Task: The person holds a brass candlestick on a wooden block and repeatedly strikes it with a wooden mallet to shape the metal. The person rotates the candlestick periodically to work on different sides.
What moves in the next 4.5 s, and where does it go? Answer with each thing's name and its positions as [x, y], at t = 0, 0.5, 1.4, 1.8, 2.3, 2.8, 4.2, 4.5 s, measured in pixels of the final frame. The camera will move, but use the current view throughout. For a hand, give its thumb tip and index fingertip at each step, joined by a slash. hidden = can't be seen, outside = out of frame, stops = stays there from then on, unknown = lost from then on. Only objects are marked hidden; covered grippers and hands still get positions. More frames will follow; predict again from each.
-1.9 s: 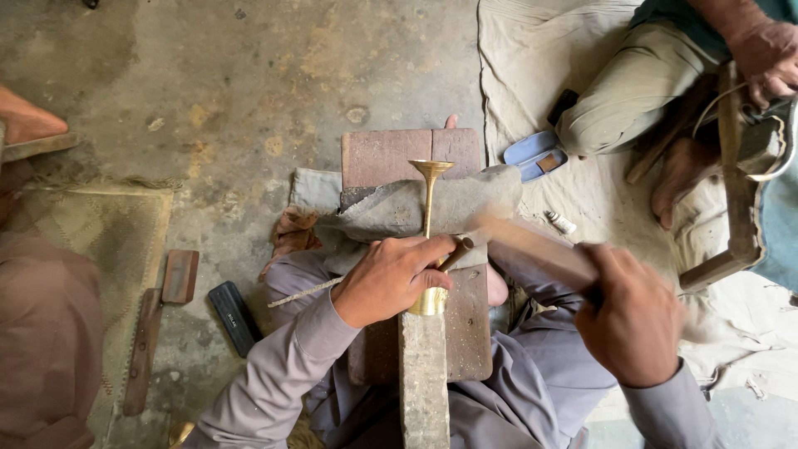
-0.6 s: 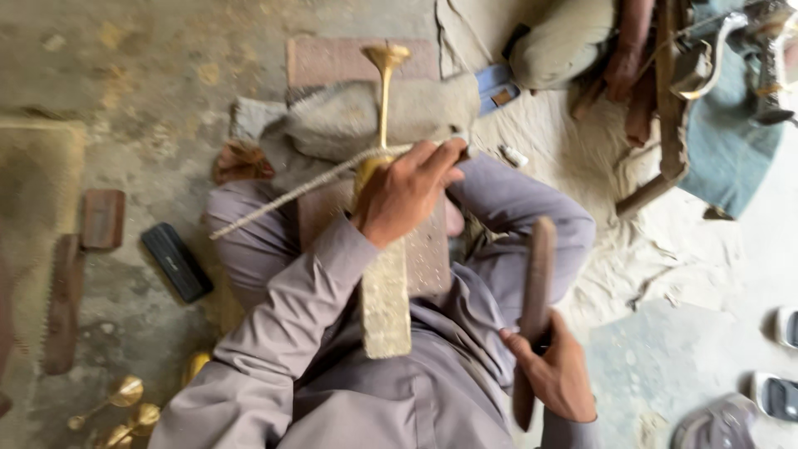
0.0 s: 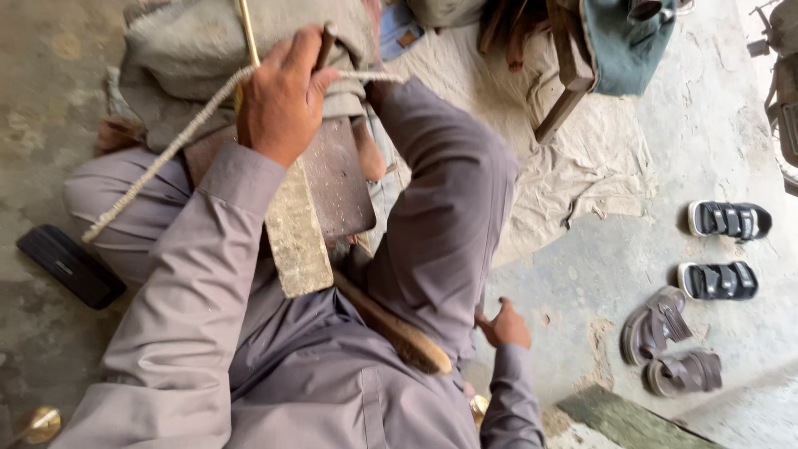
wooden mallet stick: [389, 324] [389, 324] [389, 324] [389, 324] [389, 324] [389, 324] [389, 324] [389, 254]
small metal chisel: [324, 50] [315, 34] [313, 35] [317, 40] [314, 27] [317, 37] [168, 97] [173, 84]
small grey rag: [481, 306] [483, 265] [418, 198] [390, 307] [380, 359] hidden hidden hidden
left hand: [342, 68]/[321, 31] [331, 50]/[313, 10] [327, 62]/[307, 19] [324, 61]/[306, 24] [323, 53]/[303, 14] [323, 63]/[306, 25] [196, 95]/[165, 84] [204, 85]/[176, 75]
right hand: [475, 315]/[502, 302] [481, 264]/[486, 265] outside outside outside outside [452, 96]/[463, 89] [390, 261]/[399, 241]

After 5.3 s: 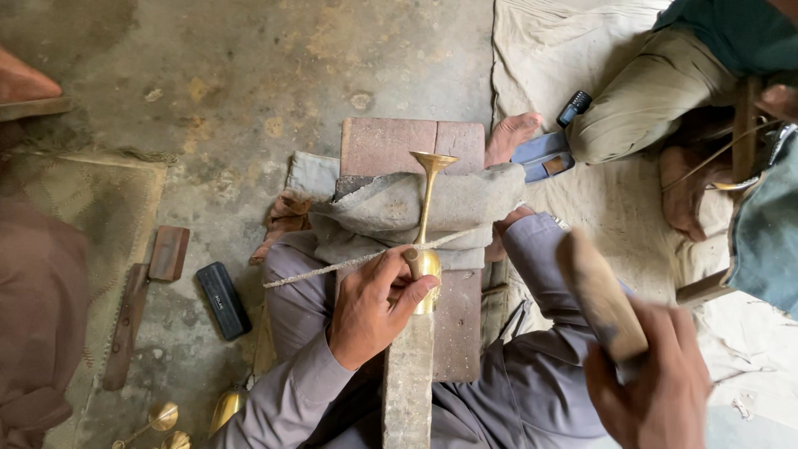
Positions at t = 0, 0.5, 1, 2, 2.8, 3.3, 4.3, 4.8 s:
wooden mallet stick: [617, 322] [564, 228] [574, 324] [568, 291] [560, 272] [557, 251] [127, 185] [361, 215]
small metal chisel: [414, 266] [425, 265] [474, 282] [479, 273] [449, 264] [465, 275] [397, 293] [414, 278]
left hand: [433, 282]/[416, 257] [443, 290]/[429, 266] [460, 291]/[482, 271] [463, 289]/[481, 258] [457, 285]/[455, 248] [457, 294]/[472, 264] [429, 282]/[419, 274] [443, 287]/[427, 276]
right hand: [594, 339]/[624, 294] [585, 270]/[577, 217] [585, 365]/[605, 326] [594, 329]/[610, 290] [634, 310]/[646, 261] [623, 282]/[623, 236] [505, 225]/[469, 178] [571, 242]/[535, 198]

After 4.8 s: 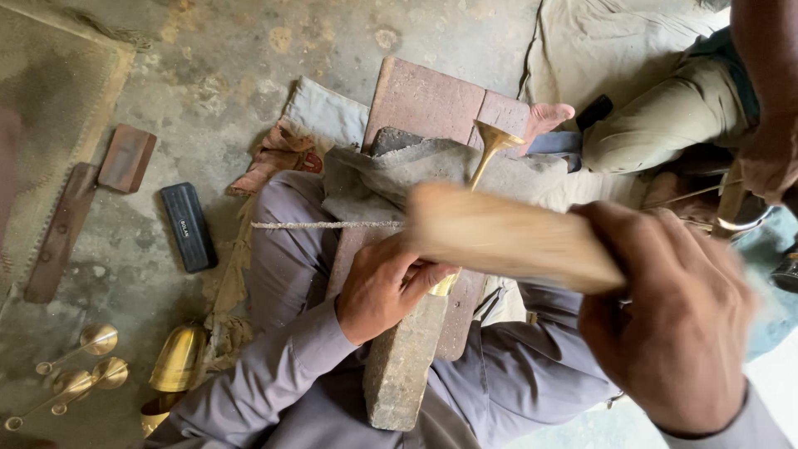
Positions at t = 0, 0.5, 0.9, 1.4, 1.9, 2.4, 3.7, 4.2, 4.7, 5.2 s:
wooden mallet stick: [567, 252] [610, 259] [630, 248] [567, 220] [594, 233] [609, 292] [620, 257] [596, 338] [555, 343] [546, 337]
small metal chisel: [424, 257] [452, 245] [437, 230] [438, 242] [453, 235] [491, 254] [478, 243] [466, 229] [485, 279] [485, 279]
left hand: [453, 273]/[436, 257] [462, 268]/[446, 246] [458, 249]/[436, 237] [457, 256]/[442, 237] [467, 258]/[452, 234] [479, 279]/[488, 246] [479, 269]/[479, 235] [477, 258]/[464, 224] [472, 296]/[489, 265] [470, 296]/[487, 267]
right hand: [617, 267]/[600, 213] [617, 289]/[639, 225] [620, 272]/[663, 254] [591, 244]/[611, 207] [598, 261]/[628, 222] [554, 314]/[594, 305] [563, 276]/[599, 267] [543, 340]/[567, 327] [520, 374]/[554, 349] [528, 365]/[569, 335]

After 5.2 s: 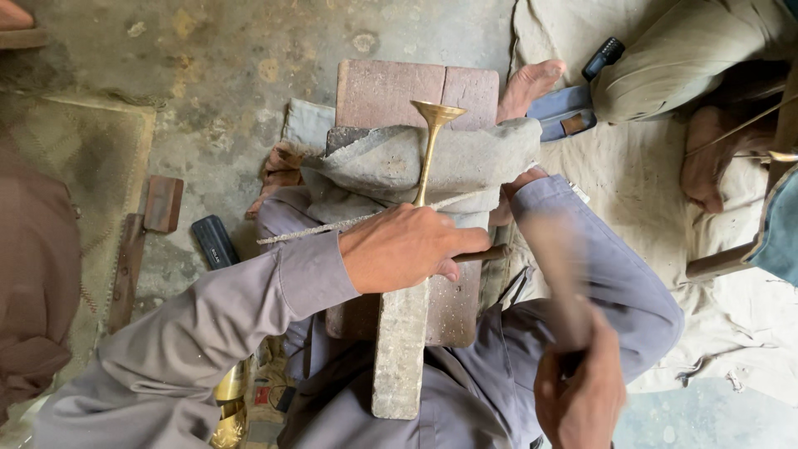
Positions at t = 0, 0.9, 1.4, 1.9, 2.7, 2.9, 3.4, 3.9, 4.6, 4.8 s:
wooden mallet stick: [569, 312] [615, 315] [569, 301] [579, 298] [581, 291] [642, 294] [633, 291] [586, 285] [616, 249] [635, 205]
small metal chisel: [475, 256] [476, 252] [476, 248] [475, 247] [472, 248] [469, 243] [464, 247] [460, 245] [447, 227] [446, 223]
left hand: [461, 276]/[475, 242] [458, 269]/[472, 242] [459, 268]/[472, 237] [462, 273]/[470, 238] [452, 264]/[473, 237] [454, 263]/[475, 232] [453, 272]/[467, 238] [454, 272]/[467, 236] [451, 253]/[454, 209] [451, 251]/[445, 215]
right hand: [554, 345]/[593, 306] [553, 332]/[609, 304] [569, 332]/[610, 296] [574, 331]/[607, 295] [586, 329]/[616, 286] [575, 319]/[626, 300] [594, 324]/[626, 288] [572, 307]/[615, 279] [568, 275]/[602, 254] [557, 251]/[590, 226]

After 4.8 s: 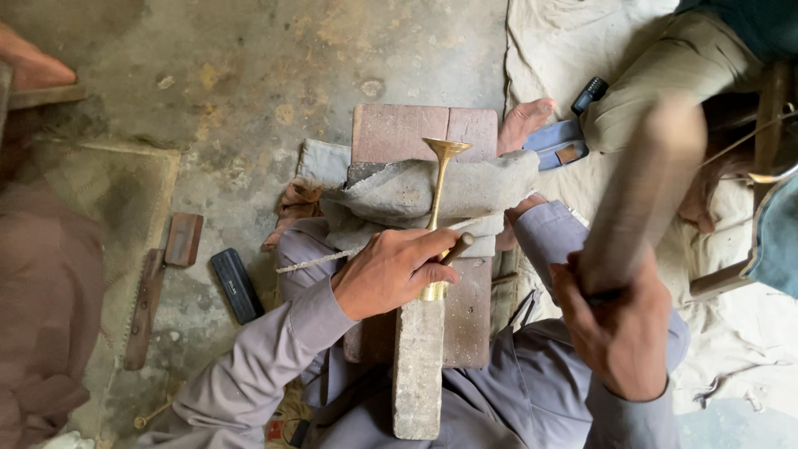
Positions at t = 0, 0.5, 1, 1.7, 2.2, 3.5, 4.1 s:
wooden mallet stick: [627, 231] [536, 239] [536, 229] [549, 219] [523, 233] [558, 217] [634, 175]
right hand: [558, 276]/[587, 251] [554, 274]/[560, 227] [545, 256]/[557, 222] [551, 261]/[565, 213] [547, 262]/[567, 229] [567, 263]/[567, 224] [548, 247]/[571, 206]

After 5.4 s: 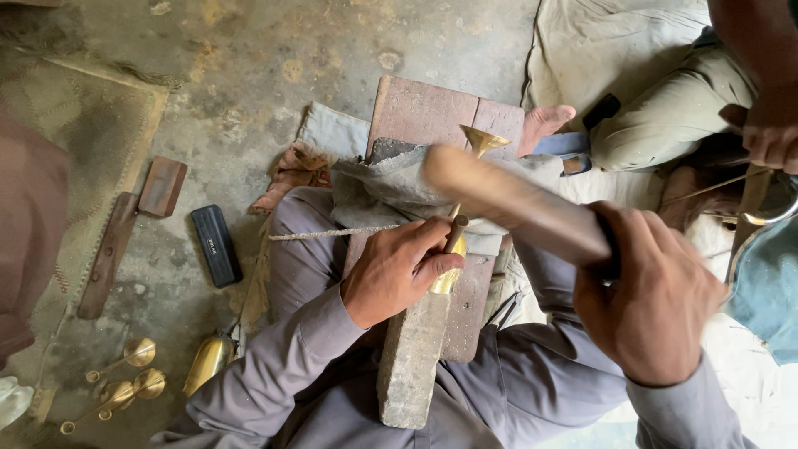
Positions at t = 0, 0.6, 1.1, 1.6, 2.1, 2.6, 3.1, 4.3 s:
wooden mallet stick: [561, 228] [608, 217] [557, 235] [554, 237] [563, 283] [584, 253] [602, 245] [566, 235]
small metal chisel: [451, 238] [448, 238] [449, 243] [447, 241] [404, 245] [424, 251] [422, 244] [431, 244]
left hand: [466, 263]/[449, 235] [462, 261]/[447, 236] [463, 265]/[447, 244] [462, 265]/[448, 244] [433, 250]/[420, 216] [451, 257]/[437, 239] [450, 258]/[435, 245] [449, 259]/[432, 252]
right hand: [587, 255]/[595, 213] [586, 252]/[621, 217] [598, 260]/[603, 219] [596, 266]/[591, 225] [593, 315]/[605, 237] [633, 281]/[608, 194] [634, 262]/[578, 189] [601, 262]/[602, 192]

